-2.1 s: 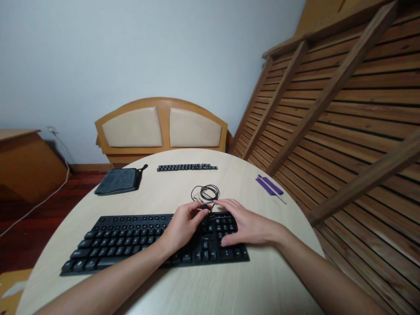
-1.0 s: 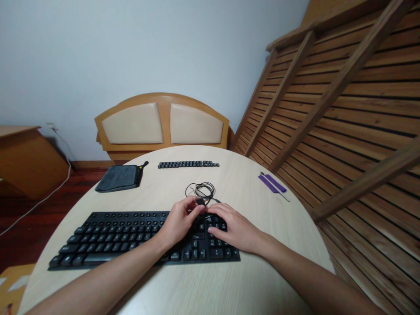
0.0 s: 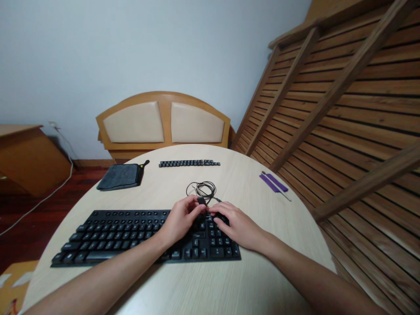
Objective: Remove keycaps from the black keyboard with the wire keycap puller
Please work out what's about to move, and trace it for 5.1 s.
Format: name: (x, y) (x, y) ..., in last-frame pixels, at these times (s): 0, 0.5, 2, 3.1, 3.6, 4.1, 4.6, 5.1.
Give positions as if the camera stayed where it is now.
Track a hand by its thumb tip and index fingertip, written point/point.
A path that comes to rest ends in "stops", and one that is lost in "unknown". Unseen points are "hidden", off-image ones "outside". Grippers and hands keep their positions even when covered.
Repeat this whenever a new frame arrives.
black keycap: hidden hidden hidden hidden hidden hidden (222, 183) (225, 166)
right hand: (216, 219)/(207, 215) (216, 219)/(207, 212) (215, 219)/(211, 216) (213, 221)/(209, 217) (212, 222)/(207, 221) (212, 222)/(208, 225) (225, 185)/(222, 185) (225, 166)/(224, 165)

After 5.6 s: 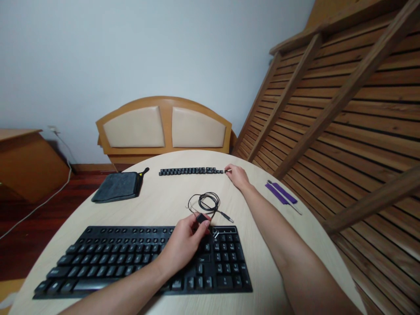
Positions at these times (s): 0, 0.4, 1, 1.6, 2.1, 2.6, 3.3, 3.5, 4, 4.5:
wire keycap puller: (201, 218) (202, 218) (205, 220) (205, 223) (199, 221) (196, 226) (201, 228) (199, 226) (196, 224) (201, 226)
left hand: (210, 221)/(212, 222) (210, 221)/(212, 222) (211, 225)/(212, 219) (215, 232)/(213, 232) (209, 226)/(209, 225) (205, 227)/(206, 225) (209, 231)/(211, 233) (208, 228)/(211, 232) (206, 224)/(208, 227) (210, 226)/(213, 228)
right hand: (227, 173)/(226, 171) (227, 173)/(225, 170) (228, 193)/(226, 191) (214, 282)/(208, 226) (218, 246)/(212, 238) (218, 244)/(210, 242) (217, 243)/(210, 241) (216, 243)/(209, 242) (220, 241)/(214, 244) (235, 190)/(232, 188)

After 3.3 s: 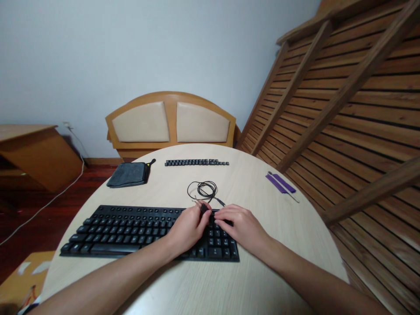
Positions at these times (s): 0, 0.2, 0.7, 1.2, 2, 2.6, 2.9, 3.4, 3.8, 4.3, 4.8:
black keycap: hidden hidden hidden (234, 177) (232, 163) stops
right hand: (217, 221)/(211, 220) (217, 222)/(210, 220) (220, 220)/(214, 222) (236, 179)/(234, 177) (233, 165)/(231, 162) (232, 165)/(230, 161) (231, 165)/(230, 161) (231, 165)/(230, 161) (232, 165)/(230, 161) (231, 182)/(230, 182) (230, 244)/(219, 214)

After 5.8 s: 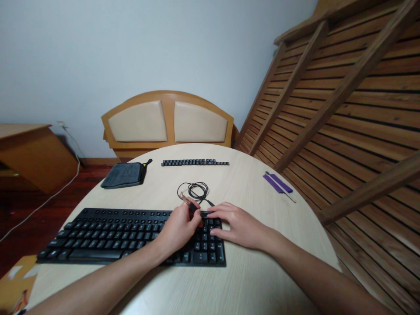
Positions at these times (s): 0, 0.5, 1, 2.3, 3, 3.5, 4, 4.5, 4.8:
black keycap: hidden hidden hidden (229, 183) (231, 164) stops
left hand: (200, 210)/(200, 208) (202, 211)/(203, 211) (203, 211)/(204, 211) (204, 206)/(207, 208) stops
right hand: (212, 234)/(205, 219) (212, 227)/(207, 220) (212, 227)/(207, 220) (230, 185)/(228, 183) (232, 166)/(231, 164) (232, 165)/(231, 163) (232, 166)/(231, 161) (224, 191)/(222, 192) (219, 227)/(214, 222)

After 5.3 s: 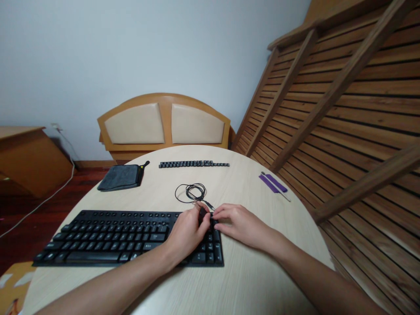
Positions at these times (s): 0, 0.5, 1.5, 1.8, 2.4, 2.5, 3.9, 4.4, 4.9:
black keyboard: (132, 237) (132, 237) (133, 236) (133, 236) (133, 236) (133, 236) (131, 240) (183, 242) (228, 239)
wire keycap puller: (201, 212) (200, 210) (200, 209) (200, 209) (200, 210) (201, 210) (163, 180) (160, 181) (171, 189)
left hand: (208, 214)/(209, 213) (207, 212)/(209, 215) (206, 208)/(208, 208) (207, 209)/(209, 208) (207, 209)/(209, 208) (207, 209)/(209, 208) (174, 179)/(176, 179) (170, 182)/(172, 183) (178, 194)/(181, 198)
right hand: (216, 227)/(209, 223) (214, 225)/(211, 223) (236, 172)/(234, 170) (234, 168)/(233, 166) (232, 167)/(231, 164) (232, 167)/(231, 164) (202, 268)/(190, 239) (246, 259)/(237, 244) (257, 215)/(268, 222)

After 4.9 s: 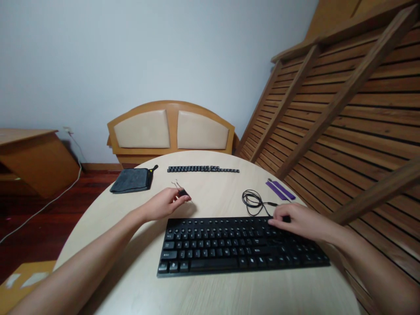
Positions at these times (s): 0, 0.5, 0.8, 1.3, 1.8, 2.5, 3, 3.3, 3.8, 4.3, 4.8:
black keyboard: (240, 244) (240, 240) (239, 239) (246, 244) (246, 241) (246, 247) stops
wire keycap puller: (182, 192) (180, 199) (197, 190) (208, 189) (184, 185) (181, 202) (180, 205) (179, 204) (177, 207) (180, 204) (182, 200)
left hand: (189, 198)/(191, 202) (182, 209)/(180, 212) (173, 258)/(179, 219) (177, 252)/(187, 214) (172, 226)/(176, 211) (176, 227)/(175, 223) (177, 225)/(171, 222) (177, 226)/(171, 224) (178, 226)/(172, 225) (178, 225)/(175, 226) (179, 225)/(169, 229)
right hand: (268, 221)/(278, 228) (181, 201)/(182, 202) (197, 189)/(198, 192) (208, 187)/(208, 191) (182, 189)/(186, 185) (180, 209)/(176, 199) (178, 209)/(175, 209) (176, 210)/(172, 209) (176, 213)/(170, 211) (175, 210)/(174, 212) (176, 207)/(176, 208)

